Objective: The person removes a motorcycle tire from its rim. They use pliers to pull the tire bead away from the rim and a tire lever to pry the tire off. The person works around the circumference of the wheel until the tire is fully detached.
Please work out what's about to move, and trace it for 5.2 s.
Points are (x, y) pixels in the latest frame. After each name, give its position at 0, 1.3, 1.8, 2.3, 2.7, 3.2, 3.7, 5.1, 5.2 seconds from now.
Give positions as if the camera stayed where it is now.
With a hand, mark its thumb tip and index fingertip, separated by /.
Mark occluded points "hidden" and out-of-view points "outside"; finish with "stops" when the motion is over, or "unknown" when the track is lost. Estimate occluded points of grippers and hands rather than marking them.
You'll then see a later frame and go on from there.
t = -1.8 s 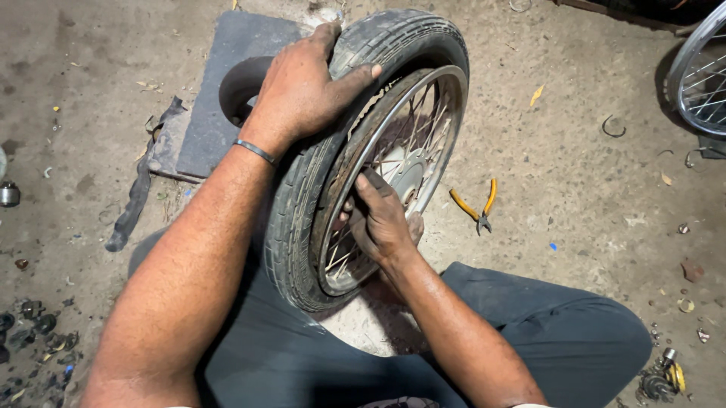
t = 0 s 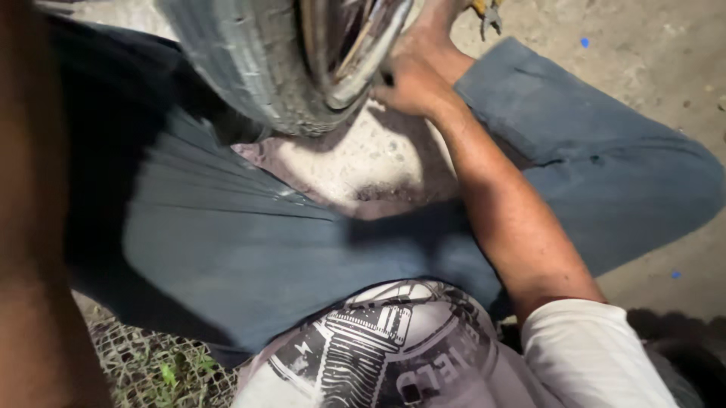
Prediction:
metal tire lever: hidden (407, 102) outside outside outside hidden hidden outside outside
right hand: (376, 86)/(381, 67) (439, 89)/(449, 68) outside (537, 60)/(577, 26) (469, 22)/outside outside outside outside outside

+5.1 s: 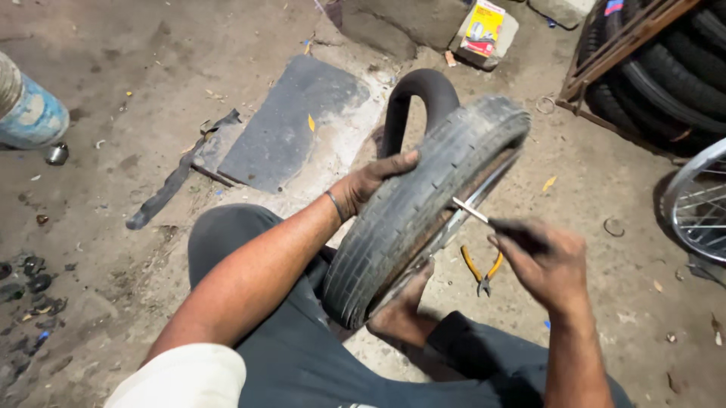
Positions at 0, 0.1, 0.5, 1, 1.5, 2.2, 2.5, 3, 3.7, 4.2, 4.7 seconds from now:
spoked motorcycle wheel with tire: (422, 210) (424, 208) (423, 208) (422, 224) (403, 230) (407, 231) (406, 237) (452, 259) (445, 241) (459, 247) (462, 265)
black rubber inner tube: (417, 102) (417, 102) (417, 102) (417, 102) (417, 102) (417, 102) (417, 102) (417, 102) (437, 147) (459, 148) (461, 171)
metal tire lever: (476, 215) (479, 205) (477, 201) (477, 229) (443, 238) (433, 230) (441, 234) (543, 262) (519, 255) (536, 261) (524, 274)
left hand: (413, 156)/(438, 171) (416, 145)/(440, 157) (414, 145)/(430, 151) (396, 195)/(422, 164) (367, 161)/(407, 172) (364, 163)/(401, 169) (372, 164)/(406, 169) (413, 231)/(438, 240) (400, 237)/(391, 235) (442, 241)/(435, 239) (452, 286)/(453, 281)
right hand: (494, 236)/(498, 218) (498, 230)/(503, 214) (498, 225)/(499, 209) (502, 247)/(504, 232) (469, 252)/(477, 250) (449, 247)/(458, 242) (455, 250)/(461, 237) (507, 281)/(498, 292) (461, 290)/(462, 268) (480, 286)/(472, 264) (463, 308)/(460, 284)

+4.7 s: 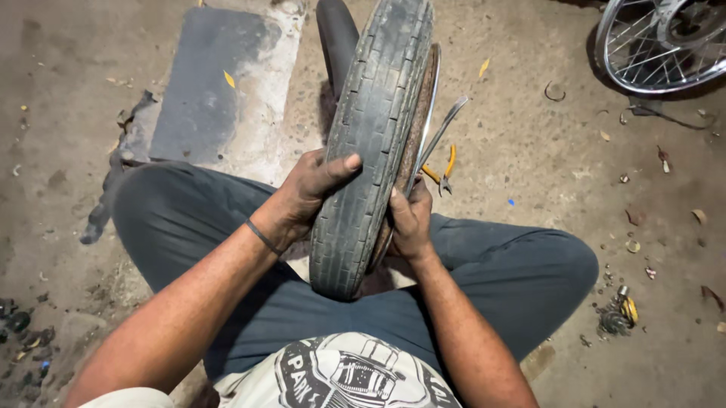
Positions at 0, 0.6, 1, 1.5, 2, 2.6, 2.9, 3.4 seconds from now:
spoked motorcycle wheel with tire: (374, 145) (382, 135) (370, 144) (389, 140) (426, 136) (446, 98) (445, 96) (451, 102)
black rubber inner tube: (337, 45) (337, 45) (337, 46) (310, 107) (267, 88) (211, 95) stops
metal tire lever: (440, 136) (439, 123) (432, 124) (441, 155) (507, 113) (538, 120) (523, 107) (557, 123)
left hand: (354, 158)/(371, 164) (324, 145)/(366, 159) (313, 186)/(334, 186) (273, 135)/(261, 149) (214, 54)/(190, 47) (375, 246)/(364, 190) (377, 236)/(380, 182) (432, 192)/(396, 104)
right hand: (392, 189)/(388, 170) (399, 180)/(386, 165) (390, 184)/(379, 168) (404, 192)/(399, 172) (455, 180)/(444, 167) (493, 127)/(481, 128) (475, 136)/(468, 130) (497, 128)/(491, 106)

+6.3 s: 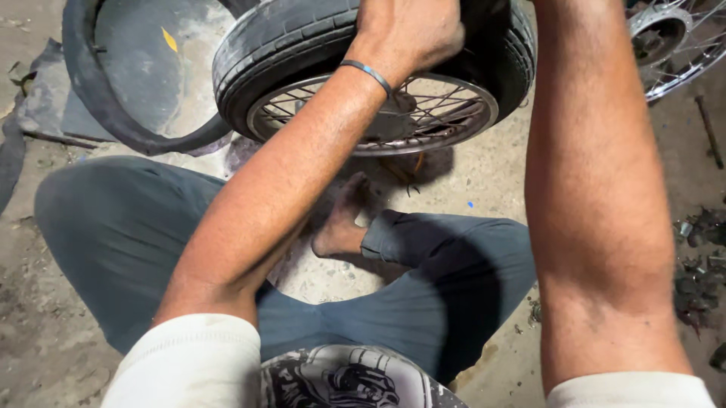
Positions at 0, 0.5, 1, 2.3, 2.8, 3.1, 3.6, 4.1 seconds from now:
spoked motorcycle wheel with tire: (374, 74) (365, 72) (355, 70) (373, 138) (388, 54) (369, 49) stops

